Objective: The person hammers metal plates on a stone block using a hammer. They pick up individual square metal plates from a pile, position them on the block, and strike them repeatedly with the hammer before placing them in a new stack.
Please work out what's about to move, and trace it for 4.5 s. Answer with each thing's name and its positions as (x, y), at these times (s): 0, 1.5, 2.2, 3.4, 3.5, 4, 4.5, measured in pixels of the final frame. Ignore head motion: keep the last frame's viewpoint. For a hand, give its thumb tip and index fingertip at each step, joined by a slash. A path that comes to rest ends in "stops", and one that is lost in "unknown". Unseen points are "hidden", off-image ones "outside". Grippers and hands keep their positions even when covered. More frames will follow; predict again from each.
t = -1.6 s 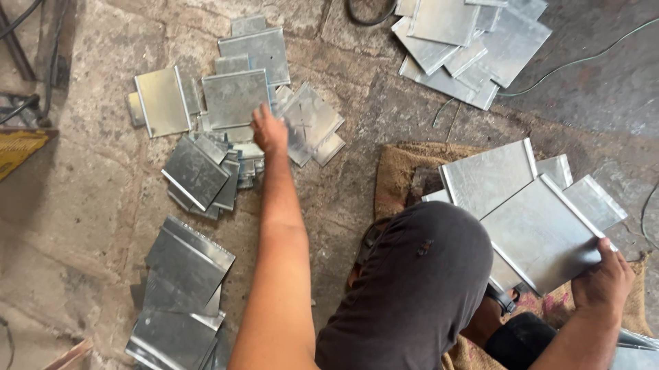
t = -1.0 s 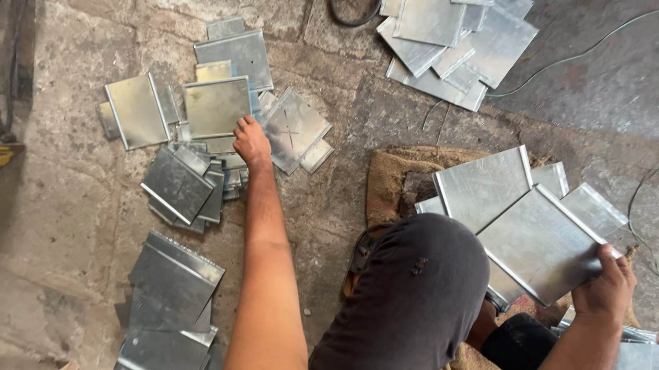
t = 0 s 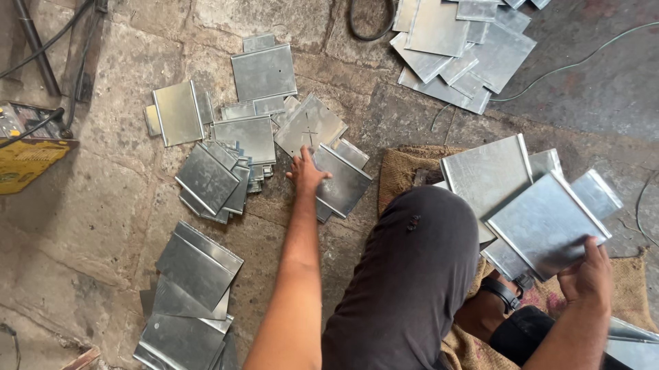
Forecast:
square metal plate with folded edges and tabs: (547, 225) outside (658, 316) outside outside outside outside
square metal plate with folded edges and tabs: (338, 180) (480, 224) (472, 217) (475, 222) (475, 222) stops
left hand: (330, 173)/(306, 150) (475, 153)/(467, 155) (469, 148)/(461, 155) (476, 155)/(466, 163) (476, 155)/(466, 164) (477, 158)/(468, 166) (476, 161)/(467, 169)
right hand: (592, 240)/(585, 238) outside outside outside outside outside outside

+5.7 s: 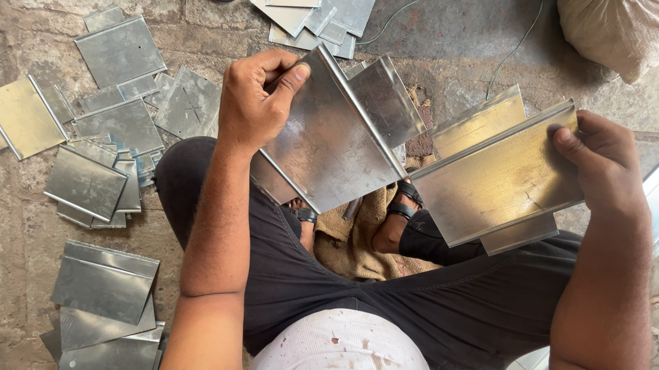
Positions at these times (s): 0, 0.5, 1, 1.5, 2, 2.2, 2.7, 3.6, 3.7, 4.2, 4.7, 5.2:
square metal plate with folded edges and tabs: (499, 176) (498, 181) (500, 179) (501, 181) (502, 182) (503, 181) (496, 169) (481, 125) (481, 122) (474, 100) (444, 96) (415, 72)
square metal plate with folded edges and tabs: (328, 129) (328, 132) (329, 129) (329, 131) (329, 132) (330, 131) (326, 115) (99, 37) (95, 47) outside (155, 81) (170, 90)
left hand: (303, 66)/(301, 78) (301, 72)/(299, 85) (302, 69)/(299, 83) (304, 73)/(300, 87) (304, 75)/(300, 88) (304, 76)/(300, 87) (274, 51)/(277, 67) (61, 73)/(61, 52) (55, 73)/(59, 61) (62, 77)/(56, 70) (267, 30)/(257, 16) (333, 51)/(348, 48)
right hand: (558, 131)/(547, 125) (556, 138)/(545, 133) (559, 137)/(550, 133) (560, 140)/(551, 137) (561, 139)/(552, 136) (561, 140)/(554, 136) (558, 130)/(550, 131) (537, 89)/(540, 91) (540, 85)/(539, 91) (546, 67)/(542, 71) (518, 54)/(509, 58) (494, 43)/(489, 47)

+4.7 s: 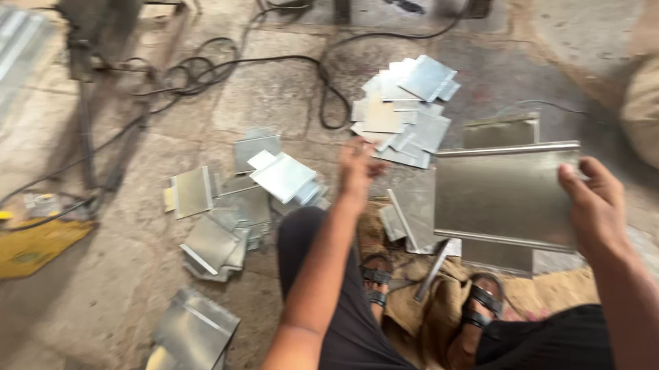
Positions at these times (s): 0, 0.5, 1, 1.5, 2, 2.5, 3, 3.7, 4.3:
square metal plate with folded edges and tabs: (505, 195) (478, 177) (438, 155) (433, 144) (427, 156) (410, 181) (402, 188) (391, 198) (352, 233)
square metal plate with folded edges and tabs: (283, 177) (290, 190) stops
shiny square metal plate with tabs: (417, 218) (417, 218) (417, 218) (417, 218) (417, 218) (417, 218) (417, 218) (417, 218) (430, 222)
left hand: (370, 146)/(364, 139) (414, 161)/(424, 160) (393, 153)/(385, 147) (391, 143)/(384, 140) (397, 151)/(395, 153) (390, 166)/(382, 169) (363, 136)/(356, 139) (365, 210)/(358, 206) (326, 263)/(332, 261)
right hand: (563, 166)/(557, 169) (540, 158)/(538, 161) (557, 155)/(567, 140) (531, 171)/(561, 136) (471, 193)/(491, 157) (479, 207)/(499, 194) (606, 205)/(626, 194) (477, 238)/(488, 240) (461, 250)/(469, 258)

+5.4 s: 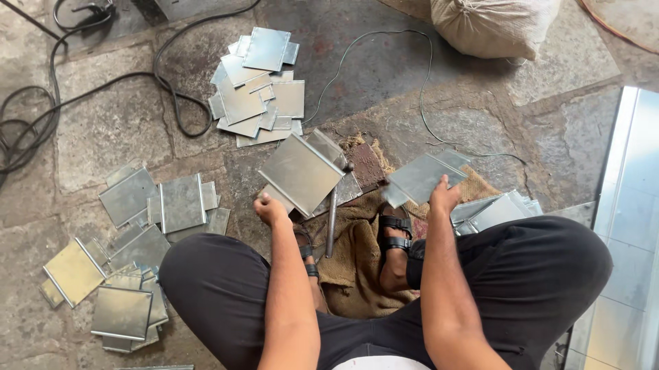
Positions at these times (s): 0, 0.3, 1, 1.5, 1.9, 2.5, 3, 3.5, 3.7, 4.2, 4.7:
square metal plate with folded edges and tabs: (301, 175) (296, 178) (300, 188) (311, 193) (312, 188) (311, 189) (312, 186) (310, 183) (310, 185) (306, 183) (306, 181)
dark metal hammer: (333, 214) (333, 214) (355, 185) (351, 178) (362, 161) (360, 142) (359, 175) (355, 173) (358, 188) stops
left hand: (262, 190)/(262, 194) (249, 190)/(252, 192) (266, 184)/(257, 197) (327, 181)/(301, 159) (332, 173)/(322, 154) (331, 175)/(322, 156) (330, 174)/(321, 153) (330, 171)/(320, 151) (327, 170)/(319, 149) (327, 169)/(318, 148) (291, 167)/(254, 158)
right hand: (447, 167)/(451, 169) (421, 179)/(429, 184) (358, 196)/(363, 198) (375, 178)/(374, 180) (395, 176)/(388, 180) (384, 164)/(379, 172) (378, 180)/(380, 183) (381, 187)/(384, 194) (379, 193)/(384, 198) (372, 191)/(380, 196) (371, 191)/(376, 200)

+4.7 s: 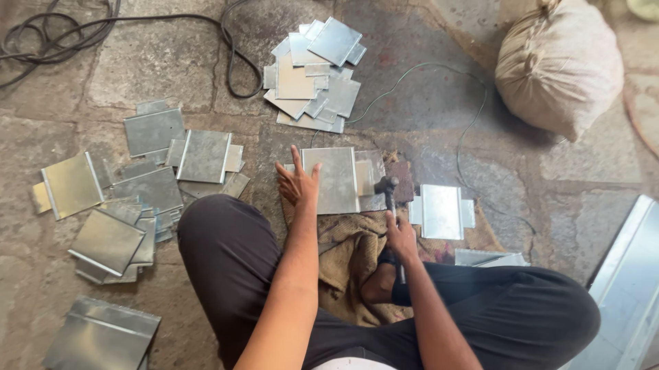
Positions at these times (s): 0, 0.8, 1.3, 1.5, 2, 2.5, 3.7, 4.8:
dark metal hammer: (391, 208) (399, 206) (399, 212) (404, 199) (380, 223) (469, 253) (442, 191) (388, 204)
left hand: (321, 162)/(290, 141) (350, 172)/(345, 150) (351, 168)/(347, 147) (349, 169)/(346, 148) (347, 171)/(347, 151) (349, 175)/(349, 153) (349, 159)/(347, 142) (344, 167)/(343, 147)
right hand: (390, 211)/(390, 221) (400, 226)/(395, 243) (399, 234)/(395, 252) (405, 233)/(395, 248) (390, 244)/(390, 255) (430, 253)/(419, 249) (434, 225)/(418, 235) (395, 226)/(391, 240)

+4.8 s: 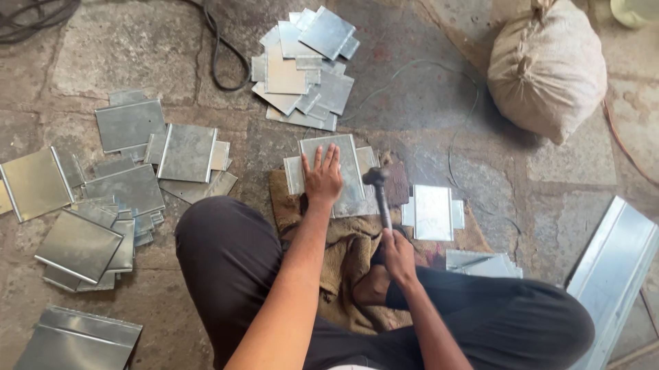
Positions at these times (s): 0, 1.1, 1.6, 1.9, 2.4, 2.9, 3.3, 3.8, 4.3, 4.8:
dark metal hammer: (383, 205) (506, 248) (516, 216) (379, 197) (509, 234) (542, 204) (387, 186) (411, 192) (533, 216) (486, 169)
left hand: (338, 165)/(337, 144) (338, 166)/(337, 144) (339, 166)/(337, 145) (338, 168)/(338, 146) (335, 169)/(337, 146) (333, 169)/(333, 144) (334, 167)/(334, 148) (335, 167)/(334, 147) (337, 178)/(337, 158) (338, 181)/(340, 162)
right hand: (391, 228)/(385, 241) (453, 250)/(439, 232) (462, 245)/(441, 231) (392, 217)/(386, 231) (449, 235)/(439, 220) (480, 226)/(460, 211) (392, 212)/(387, 226) (394, 210)/(393, 212) (463, 228)/(448, 208) (465, 208)/(445, 211)

